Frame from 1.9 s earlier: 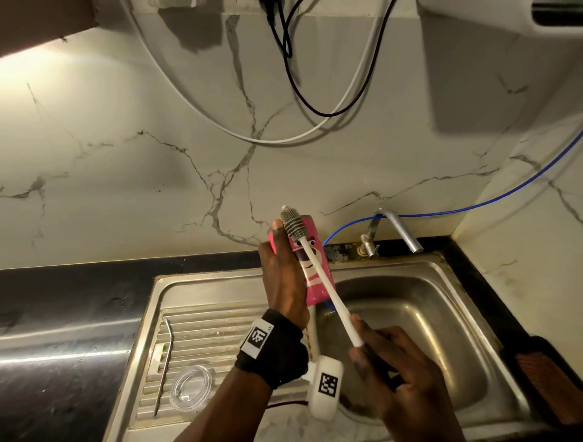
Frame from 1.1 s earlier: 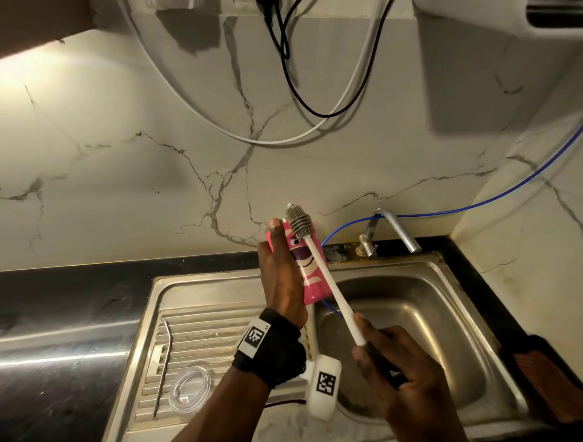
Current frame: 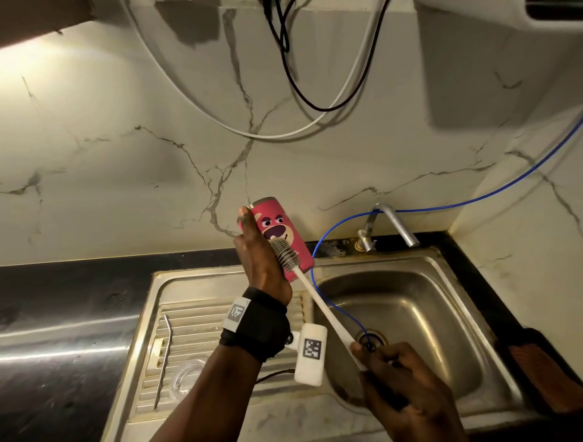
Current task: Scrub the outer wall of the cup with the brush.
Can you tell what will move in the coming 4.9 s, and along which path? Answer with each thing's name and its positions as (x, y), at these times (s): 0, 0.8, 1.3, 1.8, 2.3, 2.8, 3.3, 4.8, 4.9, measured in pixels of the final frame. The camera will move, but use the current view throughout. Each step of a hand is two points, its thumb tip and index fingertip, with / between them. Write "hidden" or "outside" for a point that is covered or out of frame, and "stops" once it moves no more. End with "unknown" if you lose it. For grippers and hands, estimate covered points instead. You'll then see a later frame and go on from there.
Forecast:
pink cup with cartoon bear face: (278, 240) (289, 239) (277, 229) (273, 229) (281, 236) (290, 242) (296, 246) (285, 241) (273, 232)
white long-handled bottle brush: (337, 325) (342, 315) (346, 322) (345, 328) (347, 325) (336, 308) (334, 294) (331, 304) (331, 313)
left hand: (245, 209)/(267, 222) (258, 206)/(277, 219) (242, 198)/(264, 210) (238, 199)/(263, 213) (260, 206)/(284, 218) (260, 206)/(284, 219) (266, 210)/(285, 225) (256, 204)/(273, 217) (242, 200)/(263, 214)
right hand: (364, 384)/(352, 353) (368, 372)/(360, 336) (377, 383)/(367, 346) (378, 386)/(365, 350) (370, 391)/(370, 348) (356, 369)/(354, 327) (352, 351)/(351, 308) (355, 360)/(351, 325) (360, 368)/(352, 333)

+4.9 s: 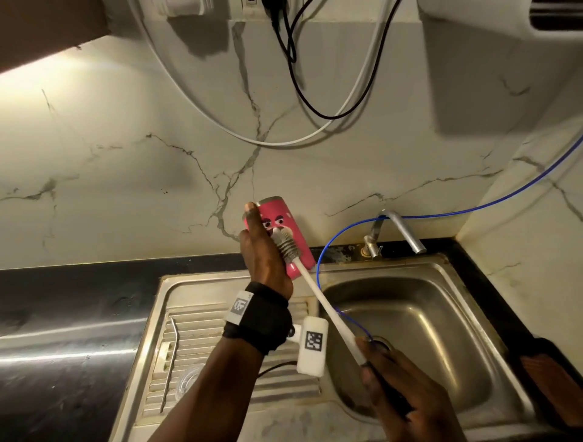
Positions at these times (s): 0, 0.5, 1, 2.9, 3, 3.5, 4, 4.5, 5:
pink cup with cartoon bear face: (280, 238) (280, 242) (279, 240) (284, 246) (278, 244) (272, 251) (281, 247) (297, 254) (306, 258)
white long-handled bottle brush: (337, 320) (344, 332) (341, 325) (351, 336) (356, 352) (357, 365) (379, 340) (349, 330) (344, 309)
left hand: (249, 207)/(270, 220) (248, 211)/(270, 226) (245, 211)/(265, 225) (253, 214)/(277, 227) (247, 215)/(270, 227) (240, 221)/(262, 233) (249, 215)/(280, 225) (274, 221)/(294, 231) (277, 222)/(301, 234)
right hand: (366, 376)/(358, 340) (377, 391)/(365, 358) (369, 383)/(359, 346) (326, 414)/(314, 376) (391, 422)/(371, 378) (387, 434)/(369, 392) (415, 413)/(403, 376) (375, 405)/(372, 357) (367, 377)/(368, 330)

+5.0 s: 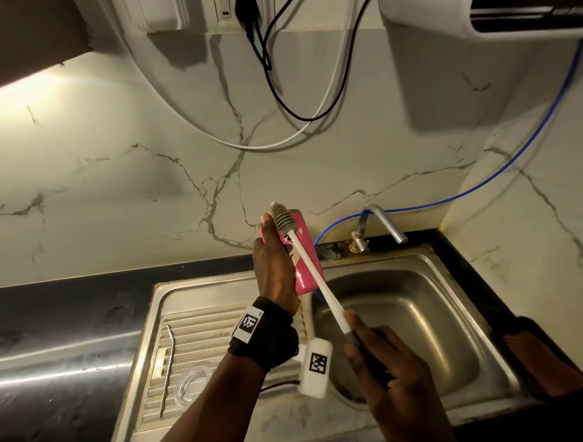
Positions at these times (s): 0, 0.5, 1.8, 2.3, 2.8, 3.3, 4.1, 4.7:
pink cup with cartoon bear face: (292, 252) (289, 248) (288, 247) (287, 247) (294, 253) (298, 260) (273, 237) (269, 236)
white long-handled bottle brush: (328, 294) (330, 303) (338, 298) (333, 300) (333, 291) (339, 289) (330, 321) (341, 323)
left hand: (262, 220)/(287, 230) (260, 212)/(279, 228) (266, 207)/(279, 228) (266, 208)/(278, 230) (273, 212)/(284, 229) (278, 223)/(291, 236) (246, 206)/(268, 218) (238, 205)/(258, 219)
right hand: (352, 355)/(351, 311) (353, 360)/(353, 323) (360, 358)/(356, 326) (355, 357)/(351, 323) (349, 345)/(348, 308) (356, 342)/(354, 306) (363, 381)/(353, 348) (374, 380)/(364, 346)

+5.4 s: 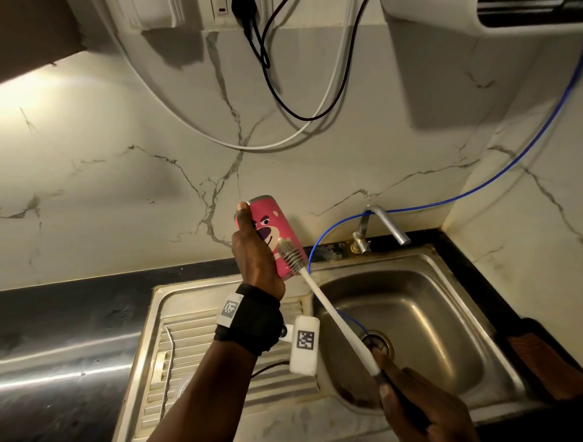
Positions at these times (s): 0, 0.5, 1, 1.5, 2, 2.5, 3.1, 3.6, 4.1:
pink cup with cartoon bear face: (271, 238) (292, 249) (306, 259) (302, 255) (289, 248) (295, 254) (299, 256) (291, 247) (277, 232)
white long-handled bottle brush: (347, 331) (342, 312) (340, 293) (341, 294) (344, 304) (343, 300) (347, 292) (350, 312) (341, 327)
left hand: (244, 208)/(267, 219) (262, 217)/(288, 225) (284, 216)/(301, 236) (276, 211)/(292, 230) (262, 208)/(278, 226) (273, 214)/(296, 229) (280, 218)/(296, 236) (272, 215)/(287, 228) (251, 203)/(263, 220)
right hand: (388, 385)/(372, 354) (374, 378)/(367, 340) (359, 353)/(360, 315) (362, 358)/(361, 320) (368, 364)/(364, 328) (373, 357)/(363, 323) (376, 348)/(367, 312) (380, 377)/(375, 338) (373, 388)/(361, 363)

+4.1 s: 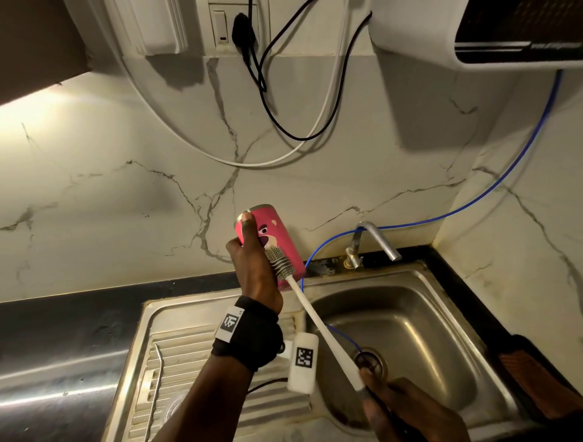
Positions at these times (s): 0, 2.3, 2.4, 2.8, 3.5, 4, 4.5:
pink cup with cartoon bear face: (271, 247) (279, 251) (281, 254) (285, 258) (284, 257) (297, 259) (280, 251)
white long-handled bottle brush: (332, 343) hidden (330, 322) (325, 305) (334, 306) (339, 296) (330, 326)
left hand: (246, 218)/(257, 235) (257, 222)/(275, 232) (257, 222)/(276, 235) (258, 226)/(276, 239) (259, 219)/(275, 232) (269, 223)/(283, 233) (255, 218)/(272, 232)

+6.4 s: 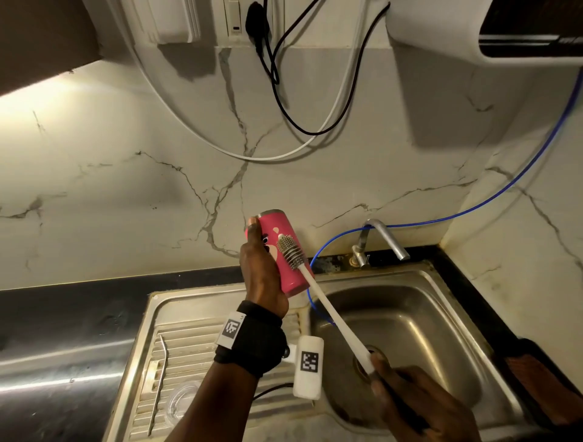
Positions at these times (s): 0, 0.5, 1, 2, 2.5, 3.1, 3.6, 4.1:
pink cup with cartoon bear face: (279, 253) hidden hidden (310, 257) (314, 252) (281, 242) (281, 244) (283, 249)
white long-handled bottle brush: (344, 329) hidden hidden (350, 293) (358, 288) (343, 329) (340, 313) (341, 322)

